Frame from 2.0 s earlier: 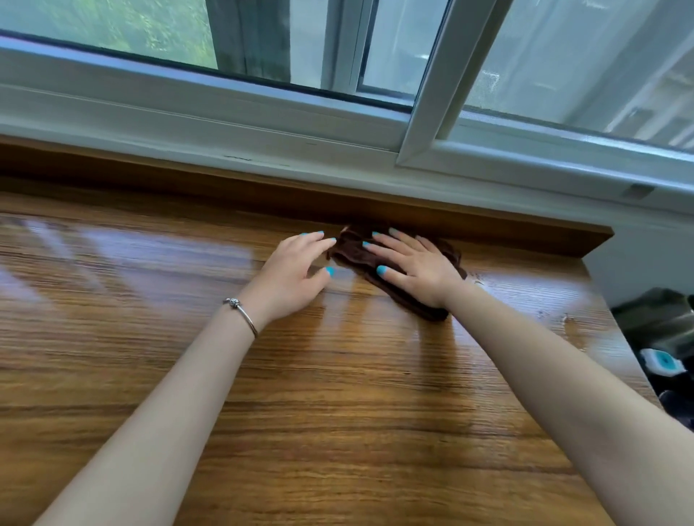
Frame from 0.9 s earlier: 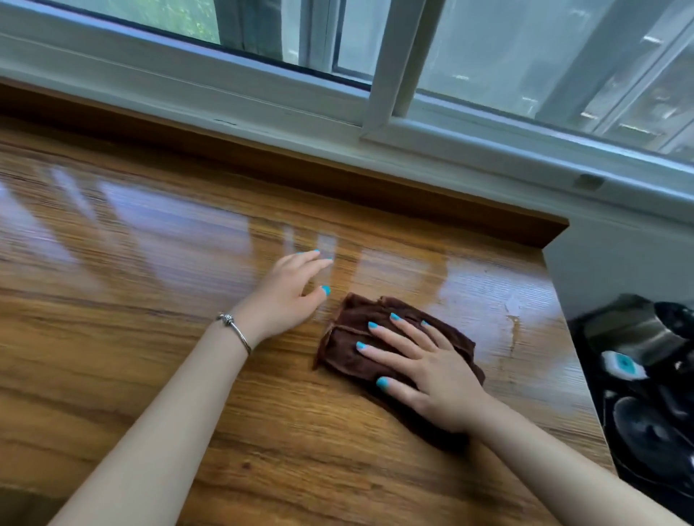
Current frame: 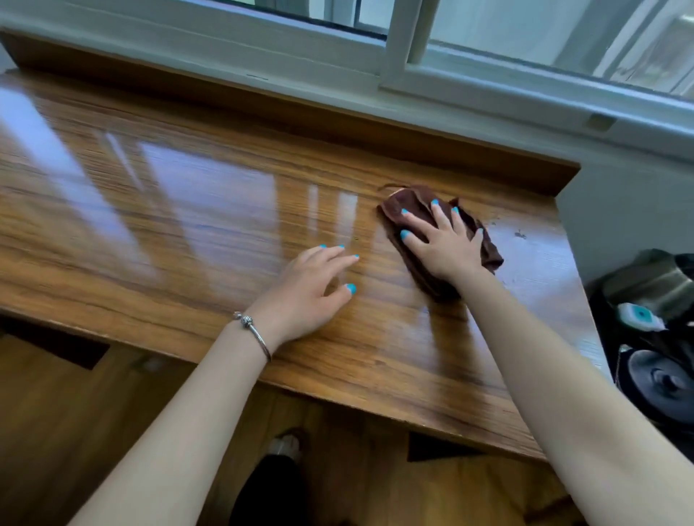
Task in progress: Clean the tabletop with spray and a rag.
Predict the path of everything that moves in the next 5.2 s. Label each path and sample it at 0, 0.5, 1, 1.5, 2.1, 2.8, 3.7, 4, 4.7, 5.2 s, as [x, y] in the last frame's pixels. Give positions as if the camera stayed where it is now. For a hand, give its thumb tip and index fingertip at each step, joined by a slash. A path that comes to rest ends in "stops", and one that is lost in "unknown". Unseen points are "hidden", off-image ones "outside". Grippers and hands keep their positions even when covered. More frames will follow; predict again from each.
brown rag: [438, 241] [398, 357] [403, 388] [479, 402] [525, 376] [511, 217] [526, 235] [534, 221] [541, 236] [533, 241]
left hand: [350, 285]/[358, 251] [337, 299]/[339, 260] [342, 295]/[342, 256] [389, 308]/[389, 268] [440, 297]/[442, 258] [439, 224]/[444, 198] [480, 204]/[476, 206] [476, 221]/[473, 204] [479, 225]/[473, 209] [461, 199]/[458, 192]
right hand: [404, 233]/[402, 214] [371, 367]/[350, 333] [379, 411]/[348, 376] [452, 427]/[423, 385] [491, 396]/[470, 350] [489, 207]/[482, 194] [496, 235]/[491, 210] [518, 202]/[517, 192] [520, 219]/[523, 203] [506, 232]/[506, 211]

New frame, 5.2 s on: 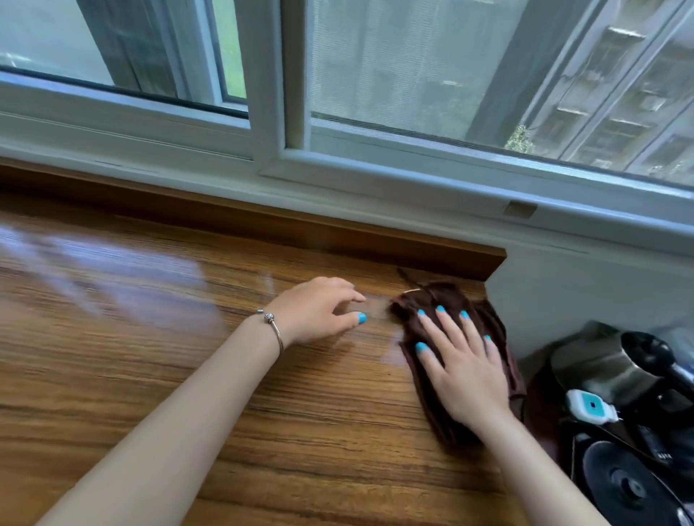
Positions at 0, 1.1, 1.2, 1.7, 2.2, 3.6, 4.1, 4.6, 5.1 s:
brown rag: [455, 356] [338, 305] [309, 299] [331, 308] [403, 321] [204, 285] [125, 264] outside outside
left hand: [363, 316]/[365, 296] [213, 278]/[230, 264] [231, 278]/[248, 261] [256, 293]/[269, 277] [159, 279]/[174, 274] outside outside outside outside
right hand: [424, 346]/[424, 312] [305, 281]/[325, 261] [275, 293]/[288, 263] [297, 282]/[314, 263] [370, 285]/[392, 280] [179, 246]/[215, 243] [99, 241]/[130, 227] outside outside

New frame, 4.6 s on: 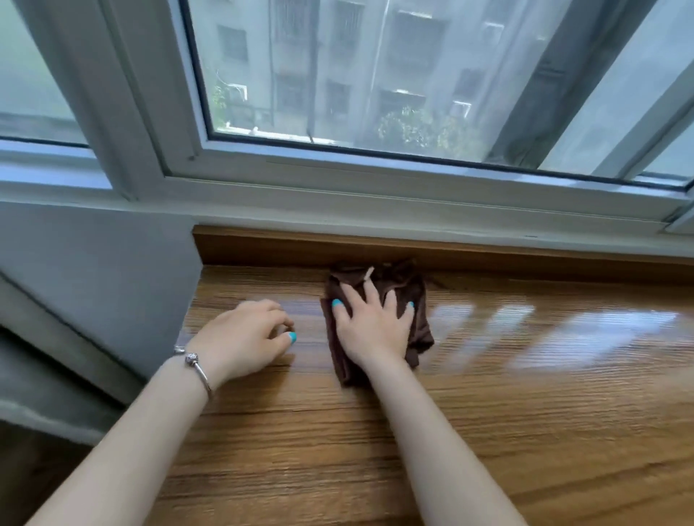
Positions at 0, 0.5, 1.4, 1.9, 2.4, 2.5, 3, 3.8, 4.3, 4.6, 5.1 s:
brown rag: [376, 320] [402, 321] [210, 316] [242, 378] [406, 380] [360, 388] [531, 392] [617, 432] [688, 406] outside outside
left hand: [295, 331]/[297, 323] [231, 334]/[244, 319] [145, 330]/[153, 323] [162, 321]/[173, 303] [251, 323]/[259, 302] [283, 327]/[292, 304] [443, 356]/[444, 331] [612, 360]/[601, 340] [645, 357]/[636, 341] [664, 359]/[653, 344] outside
right hand: [337, 303]/[343, 285] [371, 291]/[387, 281] [159, 318]/[169, 284] [184, 369]/[213, 332] [363, 359]/[385, 333] [311, 370]/[327, 331] [483, 369]/[492, 340] [574, 435]/[550, 393] [642, 391]/[645, 355] [692, 375]/[690, 350] outside

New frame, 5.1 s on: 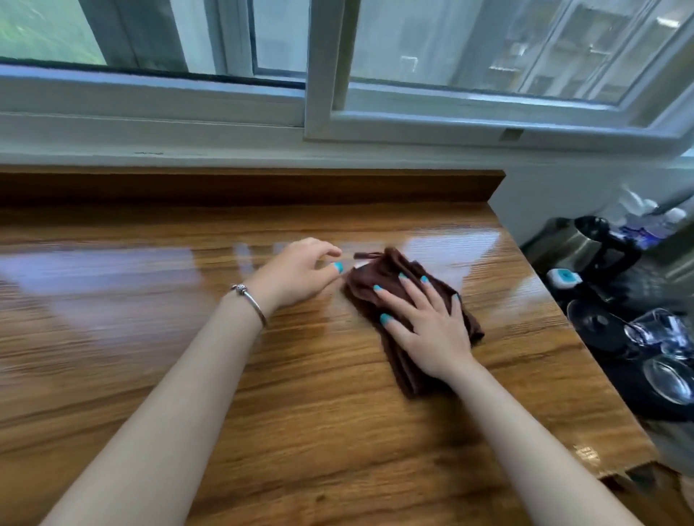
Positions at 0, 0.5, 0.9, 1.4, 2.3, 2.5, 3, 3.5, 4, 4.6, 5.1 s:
brown rag: [412, 317] [468, 347] [546, 356] [537, 386] [28, 503] [196, 465] outside outside outside outside outside
left hand: [337, 266]/[342, 251] [413, 299]/[413, 283] [402, 319]/[406, 299] [265, 350]/[277, 324] outside outside outside outside outside outside outside
right hand: [385, 319]/[379, 288] [432, 349]/[427, 312] [507, 338]/[519, 314] [495, 367]/[508, 343] outside [152, 456]/[177, 403] outside outside outside outside outside

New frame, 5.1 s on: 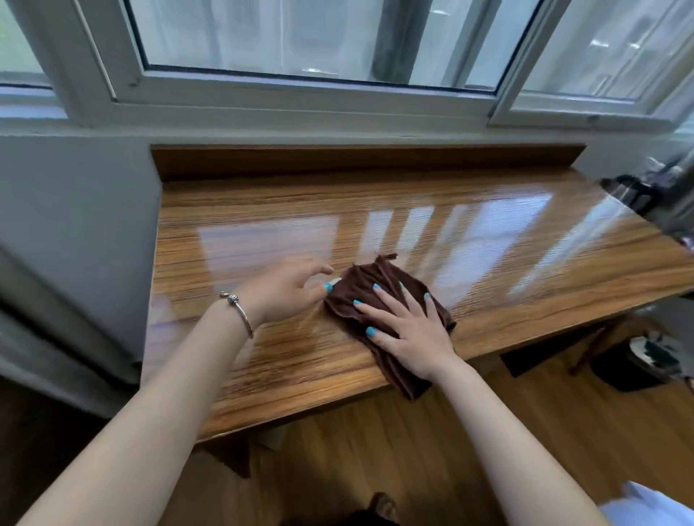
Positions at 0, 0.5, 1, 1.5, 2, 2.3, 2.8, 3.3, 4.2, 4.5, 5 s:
brown rag: [390, 321] [428, 288] [424, 298] [422, 293] [426, 282] [427, 292] [431, 297] [422, 284] [424, 232] [424, 224] [420, 212]
left hand: [329, 284]/[333, 266] [404, 285]/[405, 269] [414, 258]/[427, 244] [418, 250]/[415, 247] [410, 227]/[431, 219] [395, 261]/[401, 263] [423, 290]/[435, 259] [412, 288]/[428, 265] [426, 234]/[426, 217] [425, 226]/[423, 210] [422, 214]/[418, 198]
right hand: [370, 328]/[356, 304] [410, 301]/[396, 276] [469, 288]/[449, 274] [469, 277]/[469, 277] [492, 256]/[489, 238] [476, 294]/[476, 286] [447, 312]/[454, 284] [447, 303]/[445, 276] [443, 232]/[439, 216] [441, 223]/[436, 207] [437, 210]/[432, 195]

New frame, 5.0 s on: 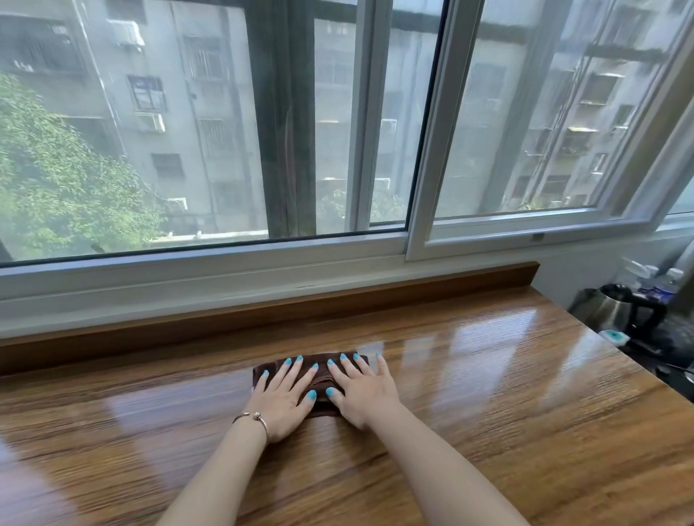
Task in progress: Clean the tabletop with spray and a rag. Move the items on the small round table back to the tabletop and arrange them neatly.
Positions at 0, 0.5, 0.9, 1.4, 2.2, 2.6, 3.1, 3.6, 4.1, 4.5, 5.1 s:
brown rag: [314, 382] [314, 364] [313, 351] [311, 347] [306, 345] [306, 345] hidden hidden hidden hidden hidden
left hand: [311, 390]/[313, 363] [314, 370]/[313, 346] [314, 357]/[312, 334] [314, 347]/[312, 326] [361, 349]/[357, 324] [471, 362]/[475, 338] [680, 408]/[668, 387] outside outside outside outside/[663, 366]
right hand: [328, 384]/[332, 357] [329, 362]/[330, 339] [329, 350]/[327, 328] [327, 341]/[326, 321] [373, 335]/[377, 319] [490, 362]/[498, 340] [693, 419]/[687, 392] outside outside outside outside

